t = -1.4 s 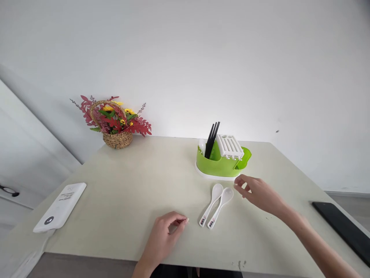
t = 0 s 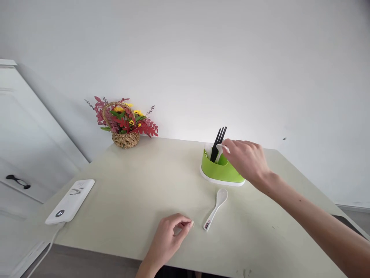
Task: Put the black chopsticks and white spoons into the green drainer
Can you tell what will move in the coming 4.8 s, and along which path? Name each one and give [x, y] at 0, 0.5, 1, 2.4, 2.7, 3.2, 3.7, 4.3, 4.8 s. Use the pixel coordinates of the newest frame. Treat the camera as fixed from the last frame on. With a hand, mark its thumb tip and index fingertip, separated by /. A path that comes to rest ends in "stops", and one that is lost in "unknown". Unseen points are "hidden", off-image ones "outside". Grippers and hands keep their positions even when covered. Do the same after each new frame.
green utensil drainer: [223, 169] [223, 169] [223, 169] [223, 169] [223, 169] [223, 169] [223, 169] [234, 164] [254, 162]
white spoon: [220, 152] [208, 155] [208, 152] [244, 147] stops
white spoon: [217, 207] [217, 207] [217, 207] [218, 189] [236, 149] [222, 156] [214, 160] [256, 155] [256, 155]
right hand: [228, 148]/[227, 151] [217, 157]/[213, 160] [209, 154]/[210, 153] [231, 181]/[228, 185] [253, 152]/[251, 150] [230, 157]/[224, 155] [219, 162]/[218, 160] [230, 164]/[236, 145] [253, 161]/[261, 143]

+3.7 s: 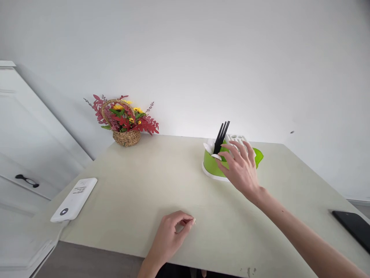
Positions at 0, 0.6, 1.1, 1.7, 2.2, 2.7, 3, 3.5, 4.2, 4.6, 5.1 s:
green utensil drainer: [228, 163] [236, 160] [258, 157] [267, 156] stops
white spoon: [216, 157] [260, 150] stops
left hand: [194, 219]/[197, 227] [194, 219]/[198, 226] [195, 219]/[198, 226] [195, 220]/[198, 225] [193, 195]/[194, 203] [186, 166]/[182, 173] [184, 170]/[176, 173] [182, 176]/[177, 175] [183, 177]/[178, 177] [179, 192]/[172, 192] [176, 219]/[168, 223]
right hand: [221, 158]/[220, 156] [233, 160]/[239, 140] [257, 157]/[266, 138] [264, 173]/[268, 156] [231, 181]/[230, 187] [222, 171]/[230, 178] [223, 172]/[234, 178] [224, 172]/[236, 178] [223, 174]/[233, 179] [232, 186]/[243, 194] [237, 194]/[248, 203]

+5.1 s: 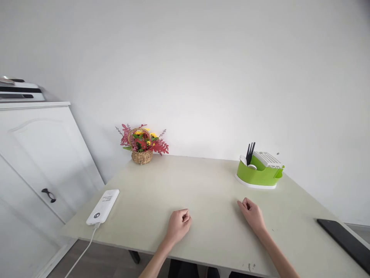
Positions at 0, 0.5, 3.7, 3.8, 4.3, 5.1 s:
green utensil drainer: [260, 173] [260, 173] [242, 181] [239, 182] [228, 184] [221, 188]
left hand: [190, 221]/[183, 223] [189, 228]/[184, 228] [188, 227]/[184, 229] stops
right hand: [239, 203]/[248, 210] [238, 204]/[249, 212] [257, 183]/[256, 181] [255, 183]/[253, 183] [242, 187]/[240, 189] [239, 198]/[241, 191]

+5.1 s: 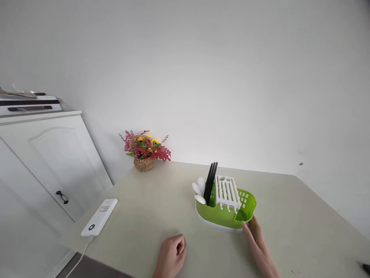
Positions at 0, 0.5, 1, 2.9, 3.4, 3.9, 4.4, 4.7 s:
bunch of black chopsticks: [210, 183] [210, 183] [210, 183] [152, 210] [151, 215] [145, 219] stops
left hand: [183, 249]/[177, 253] [185, 243]/[176, 252] [199, 172]/[193, 172] [163, 180]/[163, 185] [162, 189]/[161, 189] [162, 194]/[163, 193] stops
right hand: [246, 225]/[249, 213] [241, 253]/[246, 233] [240, 252]/[244, 233] unknown

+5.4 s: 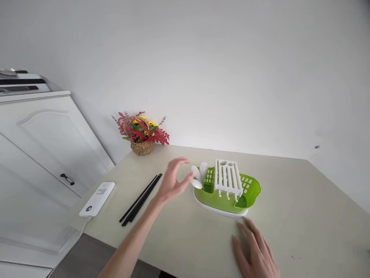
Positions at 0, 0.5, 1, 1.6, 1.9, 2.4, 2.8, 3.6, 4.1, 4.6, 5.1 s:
white spoon: [203, 171] [202, 173] [201, 176] [201, 177] [200, 178] [200, 177] [201, 177] [204, 177] [176, 161] [156, 197] [154, 200]
white spoon: [197, 174] [197, 176] [198, 178] [199, 179] [198, 179] [199, 177] [200, 178] [203, 178] [176, 162] [155, 198] [155, 202]
white spoon: [197, 184] [197, 184] [198, 182] [199, 183] [198, 182] [199, 179] [201, 180] [205, 181] [177, 165] [155, 201] [156, 204]
left hand: [191, 173]/[190, 165] [215, 169]/[214, 169] [209, 185]/[210, 173] [206, 184]/[207, 174] [205, 181]/[204, 177] [205, 177]/[205, 179] [208, 174]/[207, 178] [206, 156]/[203, 165] [169, 142]/[171, 149] [167, 178]/[163, 183] [169, 184]/[165, 189]

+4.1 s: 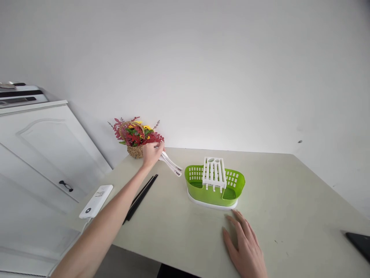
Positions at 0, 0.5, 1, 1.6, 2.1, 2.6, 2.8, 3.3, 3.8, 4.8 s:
green utensil drainer: [214, 188] [214, 188] [214, 188] [214, 188] [214, 188] [214, 188] [217, 187] [191, 168] [166, 160] [159, 163]
white spoon: [169, 161] [152, 196] [151, 200] [152, 204] [150, 201] [154, 193] [155, 190] stops
white spoon: [169, 163] [151, 198] [151, 201] [152, 205] [151, 204] [152, 200] stops
white spoon: [168, 164] [150, 199] [151, 202] [152, 204] [154, 203] [154, 210] stops
left hand: [162, 145]/[165, 151] [162, 178]/[158, 183] [164, 184]/[161, 189] [166, 185]/[163, 190] [172, 182]/[168, 186] [191, 155]/[191, 156] [231, 175]/[223, 161] [196, 156]/[199, 147] [166, 148]/[169, 142] [189, 222]/[190, 232]
right hand: [227, 231]/[228, 218] [227, 232]/[228, 219] [228, 233]/[228, 219] [228, 231]/[228, 219] [228, 233]/[228, 220] [229, 232]/[228, 220] [229, 232]/[228, 219] [229, 232]/[228, 219] [228, 231]/[227, 219] [218, 230]/[221, 211]

